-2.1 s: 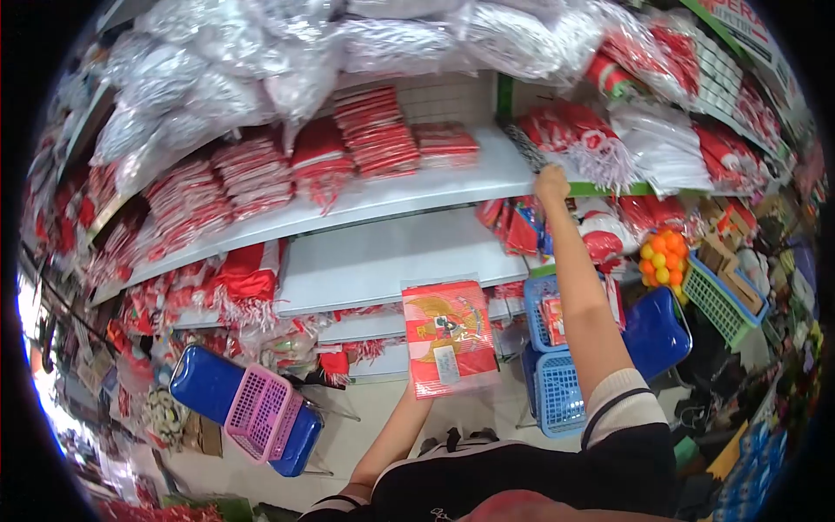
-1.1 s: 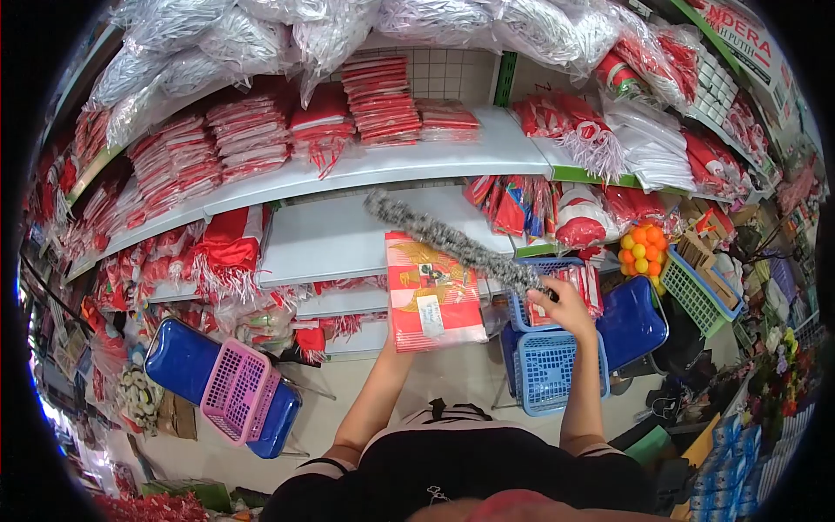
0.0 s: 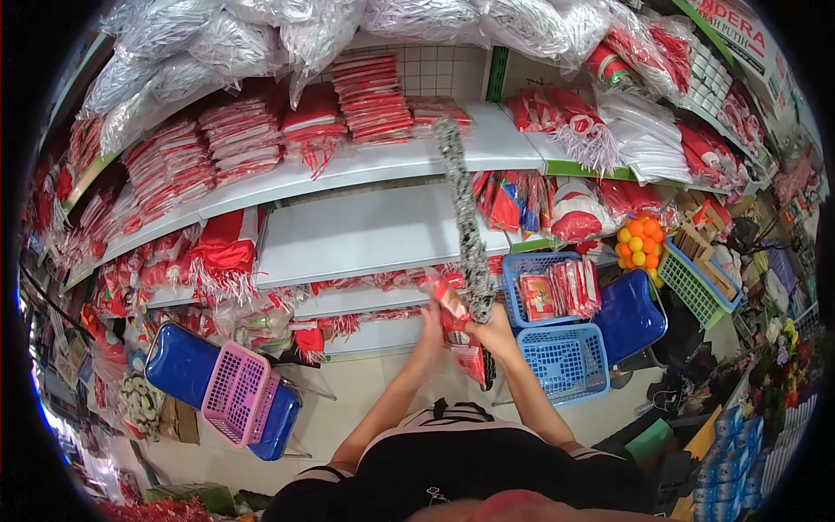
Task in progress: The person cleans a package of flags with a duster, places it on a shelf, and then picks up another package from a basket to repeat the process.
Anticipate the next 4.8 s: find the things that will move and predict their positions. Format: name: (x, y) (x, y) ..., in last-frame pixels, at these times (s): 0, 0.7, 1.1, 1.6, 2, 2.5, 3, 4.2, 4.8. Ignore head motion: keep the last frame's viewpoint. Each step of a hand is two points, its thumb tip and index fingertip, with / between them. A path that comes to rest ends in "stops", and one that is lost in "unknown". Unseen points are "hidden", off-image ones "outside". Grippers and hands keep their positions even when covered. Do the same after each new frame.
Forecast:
gray fluffy duster: (467, 238) (429, 353) (438, 350) (465, 267) (552, 161) (526, 123) (525, 134) (525, 134) hidden
red flag package with gold emblem: (457, 326) (420, 303) (434, 305) (434, 307) (434, 291) (437, 279) (447, 215) (439, 108) (439, 108)
left hand: (426, 309)/(437, 294) (383, 310)/(409, 308) (391, 302)/(416, 299) (397, 296)/(421, 292) (395, 283)/(416, 277) (402, 270)/(415, 267) (410, 203)/(425, 200) (510, 261)/(515, 257) (535, 312)/(528, 309)
right hand: (462, 323)/(465, 314) (519, 354)/(523, 350) (532, 345)/(537, 343) (538, 315)/(544, 319) (569, 223)/(577, 212) (531, 151)/(548, 145) (519, 146)/(535, 139) (520, 260)/(519, 258) (549, 335)/(548, 334)

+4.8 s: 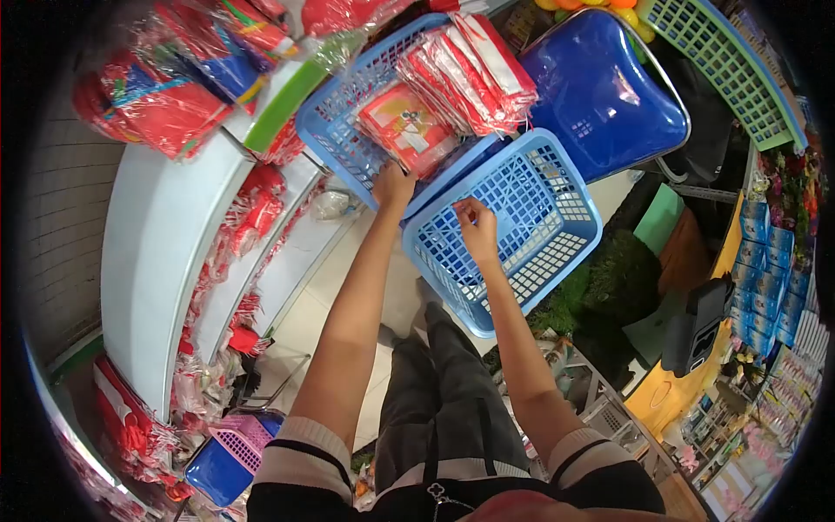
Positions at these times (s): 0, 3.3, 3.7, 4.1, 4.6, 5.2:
gray fluffy duster: hidden (220, 519) outside (135, 510) hidden outside
red flag package with gold emblem: (406, 128) hidden outside outside outside outside
right hand: (459, 210)/(456, 208) outside outside outside outside outside

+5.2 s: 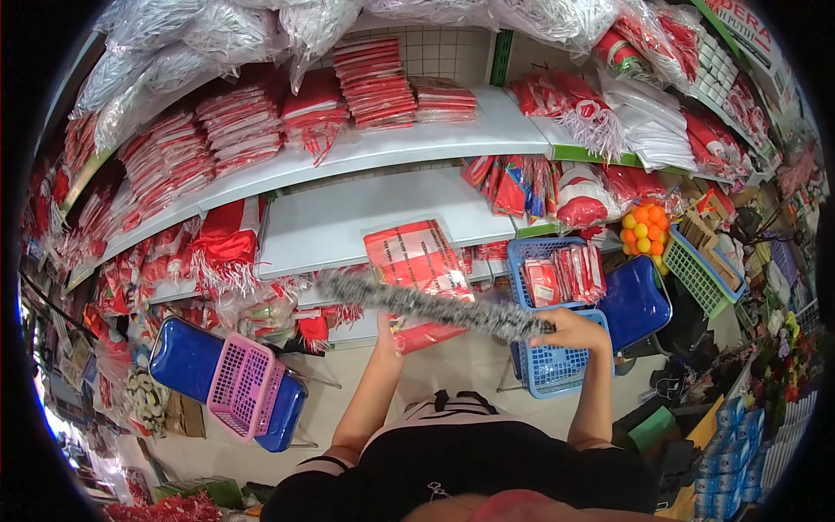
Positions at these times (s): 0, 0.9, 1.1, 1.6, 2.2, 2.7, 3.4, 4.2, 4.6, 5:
gray fluffy duster: (437, 307) (477, 256) (489, 230) (538, 125) (524, 120) stops
red flag package with gold emblem: (420, 283) (446, 280) (445, 278) (450, 271) (458, 133) (447, 91) (450, 89) (447, 92) stops
left hand: (392, 280)/(419, 271) (406, 272)/(437, 266) (406, 272)/(439, 266) (414, 262)/(438, 257) (425, 111)/(456, 121) (447, 98)/(447, 87) (433, 98)/(442, 89) (429, 103)/(441, 91) (491, 158)/(492, 146) (541, 292)/(542, 291)
right hand: (525, 338)/(525, 322) (556, 327)/(568, 325) (557, 311)/(567, 309) (562, 166)/(569, 151) (497, 166)/(504, 141) (465, 90)/(469, 86) (465, 102)/(469, 94) (470, 98)/(469, 91) (519, 190)/(520, 179) (556, 311)/(556, 306)

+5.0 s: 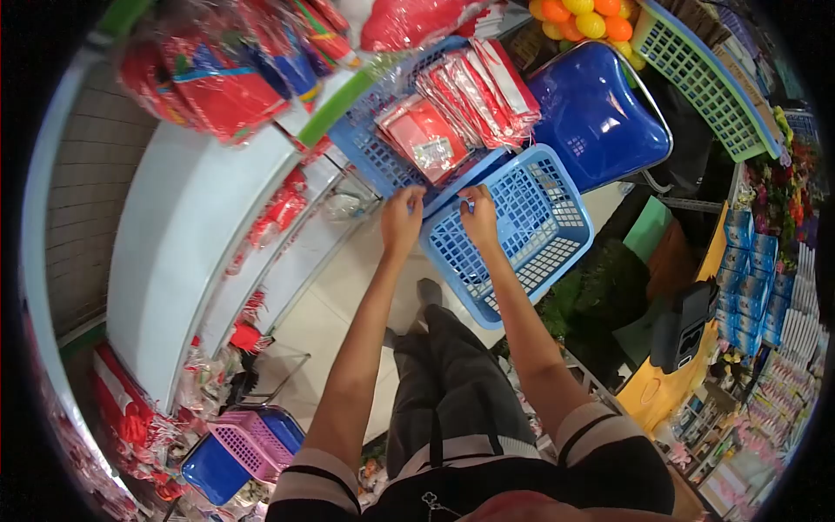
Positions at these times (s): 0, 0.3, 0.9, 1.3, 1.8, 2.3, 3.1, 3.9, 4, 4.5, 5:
gray fluffy duster: hidden hidden hidden hidden hidden hidden hidden (188, 473) (283, 504) (167, 444) (130, 450)
red and white flag package with label: (425, 138) (423, 137) (421, 140) (421, 142) (453, 294) (318, 445) (223, 496) outside outside outside outside
left hand: (419, 198)/(421, 192) (425, 162)/(416, 166) (425, 168)/(420, 174) (409, 170)/(411, 168) (418, 316)/(428, 307) (302, 465)/(313, 430) (214, 513)/(203, 493) outside outside outside outside/(239, 504)
right hand: (465, 204)/(462, 196) (477, 217)/(474, 209) (480, 221)/(475, 219) (484, 236)/(479, 231) (479, 286)/(470, 259) (361, 452)/(355, 431) unknown

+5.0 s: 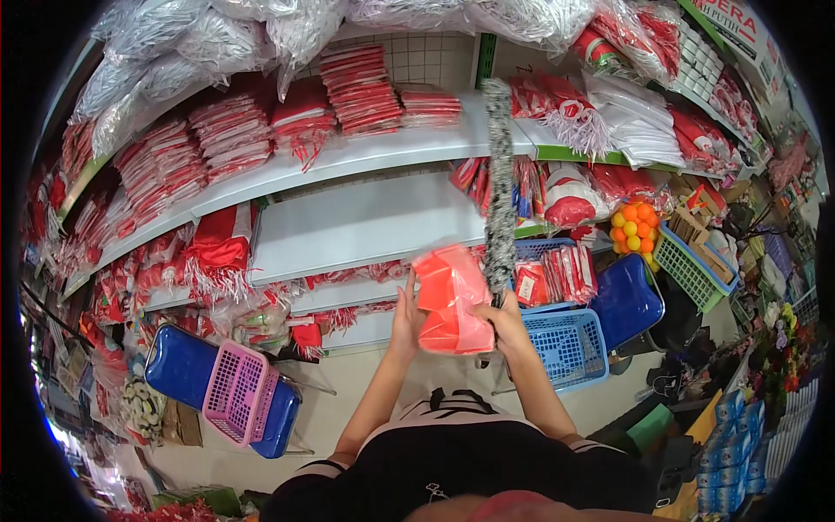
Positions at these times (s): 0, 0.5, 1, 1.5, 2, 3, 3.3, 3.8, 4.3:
gray fluffy duster: (500, 202) (506, 195) (428, 297) (472, 225) (502, 118) (515, 126) stops
red and white flag package with label: (453, 300) hidden hidden hidden hidden (299, 105) (303, 104) hidden hidden
right hand: (470, 309)/(475, 291) (505, 293)/(513, 300) (513, 344)/(520, 331) (537, 289)/(542, 277) (509, 136)/(526, 134) (311, 113)/(323, 103) (312, 136)/(322, 113) (492, 269)/(492, 263) (536, 314)/(536, 311)

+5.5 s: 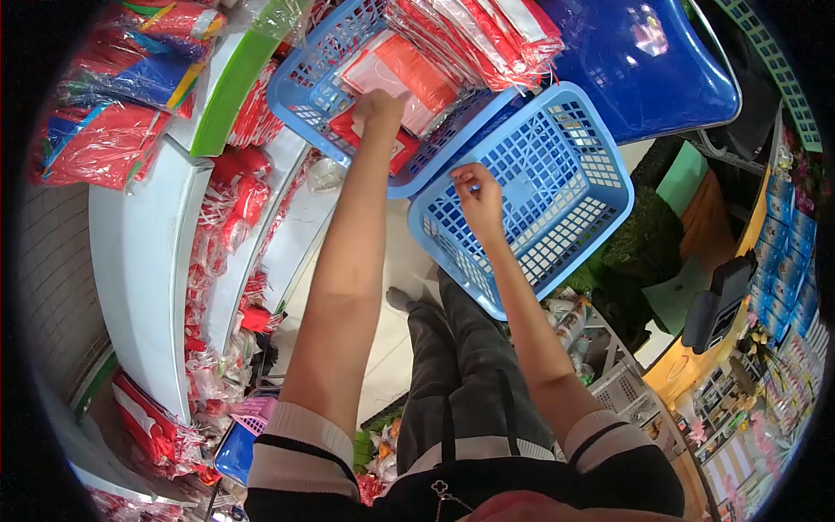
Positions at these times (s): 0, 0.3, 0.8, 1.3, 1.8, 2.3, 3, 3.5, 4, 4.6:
gray fluffy duster: hidden hidden hidden hidden hidden (205, 461) (280, 494) (143, 499) hidden (272, 500)
red and white flag package with label: (402, 81) (401, 84) (450, 224) outside hidden hidden hidden outside outside outside
left hand: (409, 95)/(379, 104) (399, 108)/(382, 112) (417, 241)/(416, 210) unknown
right hand: (461, 183)/(455, 176) (468, 160)/(462, 156) (494, 191)/(474, 190) (369, 488)/(351, 452) unknown

